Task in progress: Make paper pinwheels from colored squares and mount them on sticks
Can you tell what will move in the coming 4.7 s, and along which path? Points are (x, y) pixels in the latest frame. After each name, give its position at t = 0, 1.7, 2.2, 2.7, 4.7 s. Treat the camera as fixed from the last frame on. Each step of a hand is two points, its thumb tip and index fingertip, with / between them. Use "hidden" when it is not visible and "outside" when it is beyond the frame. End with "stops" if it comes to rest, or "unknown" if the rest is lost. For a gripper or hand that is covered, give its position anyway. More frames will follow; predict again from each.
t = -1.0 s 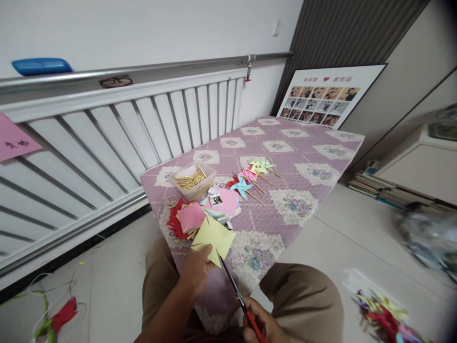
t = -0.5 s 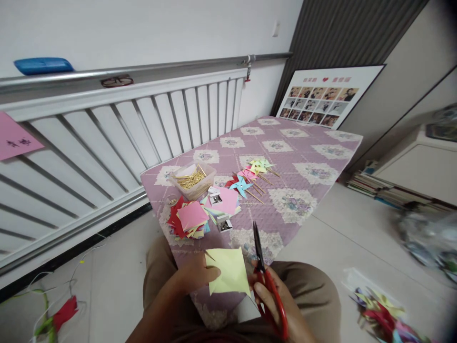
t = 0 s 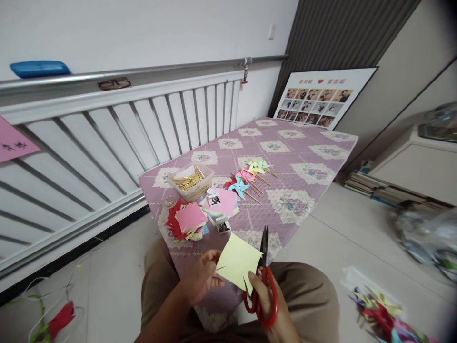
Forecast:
yellow paper square / pinwheel: (239, 263) (215, 243) (217, 244) (217, 244) (215, 252)
red-handled scissors: (263, 274) hidden hidden (240, 296) (257, 282)
left hand: (219, 261)/(225, 258) (212, 248)/(213, 243) (216, 249)/(215, 247) (216, 249)/(216, 248) (211, 255)/(213, 249)

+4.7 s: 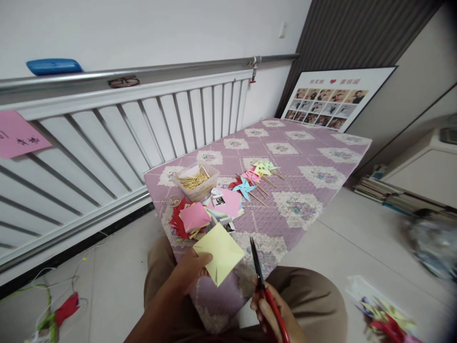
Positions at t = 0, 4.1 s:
red-handled scissors: (262, 287) (262, 256)
right hand: (259, 297)/(249, 281) (261, 266)/(259, 249)

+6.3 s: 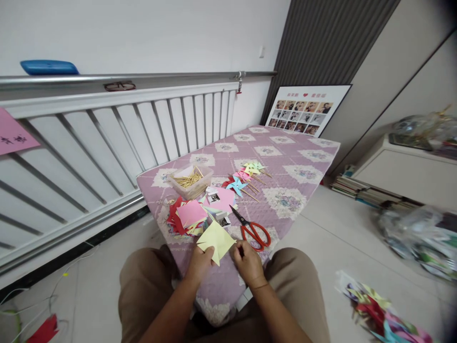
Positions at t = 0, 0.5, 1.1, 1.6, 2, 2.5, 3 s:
left hand: (214, 247)/(216, 249) (215, 246)/(216, 247) (216, 242)/(217, 240) unknown
right hand: (237, 247)/(235, 249) (236, 250)/(234, 253) (229, 249)/(223, 244) (229, 249)/(225, 247) (226, 251)/(222, 247) (223, 245)/(223, 251) (224, 244)/(224, 250)

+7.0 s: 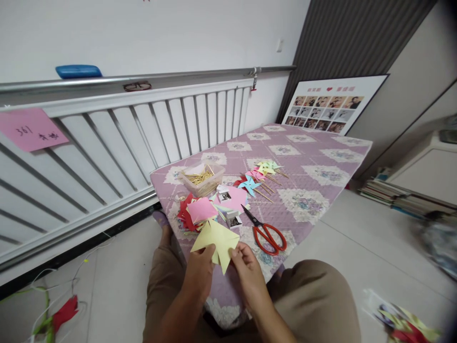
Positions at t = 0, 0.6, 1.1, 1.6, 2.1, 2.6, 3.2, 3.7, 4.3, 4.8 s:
yellow paper square / pinwheel: (216, 244) (219, 247) (223, 251) (224, 252) (222, 254) (227, 268) (232, 257) (231, 253) (220, 246) (220, 249)
right hand: (230, 248)/(228, 244) (229, 265)/(226, 265) (231, 258)/(234, 270) (231, 257)/(235, 270) (247, 249)/(252, 241) (225, 266)/(221, 260) (228, 257)/(226, 254) (230, 253)/(229, 247) (238, 250)/(233, 247) (231, 270)/(226, 260)

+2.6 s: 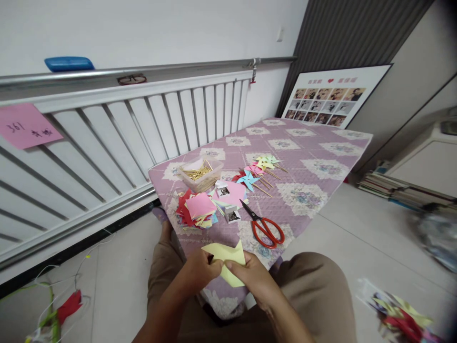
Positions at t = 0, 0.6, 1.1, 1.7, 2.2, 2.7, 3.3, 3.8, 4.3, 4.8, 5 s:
yellow paper square / pinwheel: (226, 261) (230, 251) (230, 247) (219, 240) (219, 243) (222, 246) (225, 249) (224, 249) (220, 253) (225, 261) (226, 262)
left hand: (223, 265)/(226, 265) (224, 255)/(225, 253) (230, 251)/(230, 247) (218, 240)/(218, 234) (218, 242)/(218, 235) unknown
right hand: (223, 260)/(219, 254) (226, 251)/(225, 248) (229, 246)/(227, 241) (236, 244)/(232, 241) (230, 263)/(225, 254) (229, 253)/(232, 264) (231, 252)/(235, 265) (228, 256)/(230, 266) (248, 256)/(243, 248) (237, 264)/(239, 274) (234, 263)/(236, 272)

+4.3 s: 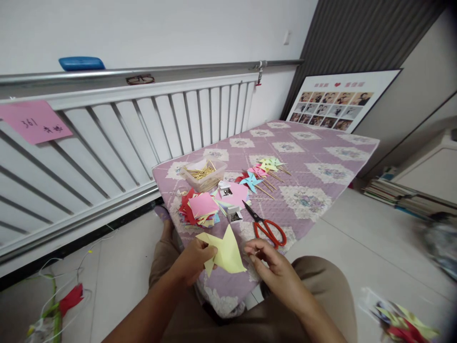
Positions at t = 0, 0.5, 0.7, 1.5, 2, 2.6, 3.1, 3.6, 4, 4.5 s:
yellow paper square / pinwheel: (222, 252) (228, 260) (227, 261) (227, 258) (226, 255) (226, 255) (227, 253) (224, 242) stops
left hand: (221, 251)/(224, 251) (221, 259)/(225, 262) (221, 261)/(222, 265) (223, 259)/(224, 264) (224, 257)/(227, 261) (227, 259)/(233, 258) (229, 254)/(231, 254) (221, 242)/(222, 243) (219, 239)/(221, 240) (219, 238)/(222, 239)
right hand: (250, 256)/(245, 248) (239, 263)/(241, 273) (236, 262)/(238, 271) (233, 256)/(237, 266) (230, 255)/(235, 227) (232, 254)/(234, 223) (234, 253)/(234, 223) (247, 229)/(245, 231) (239, 216)/(236, 220) (230, 218)/(231, 214)

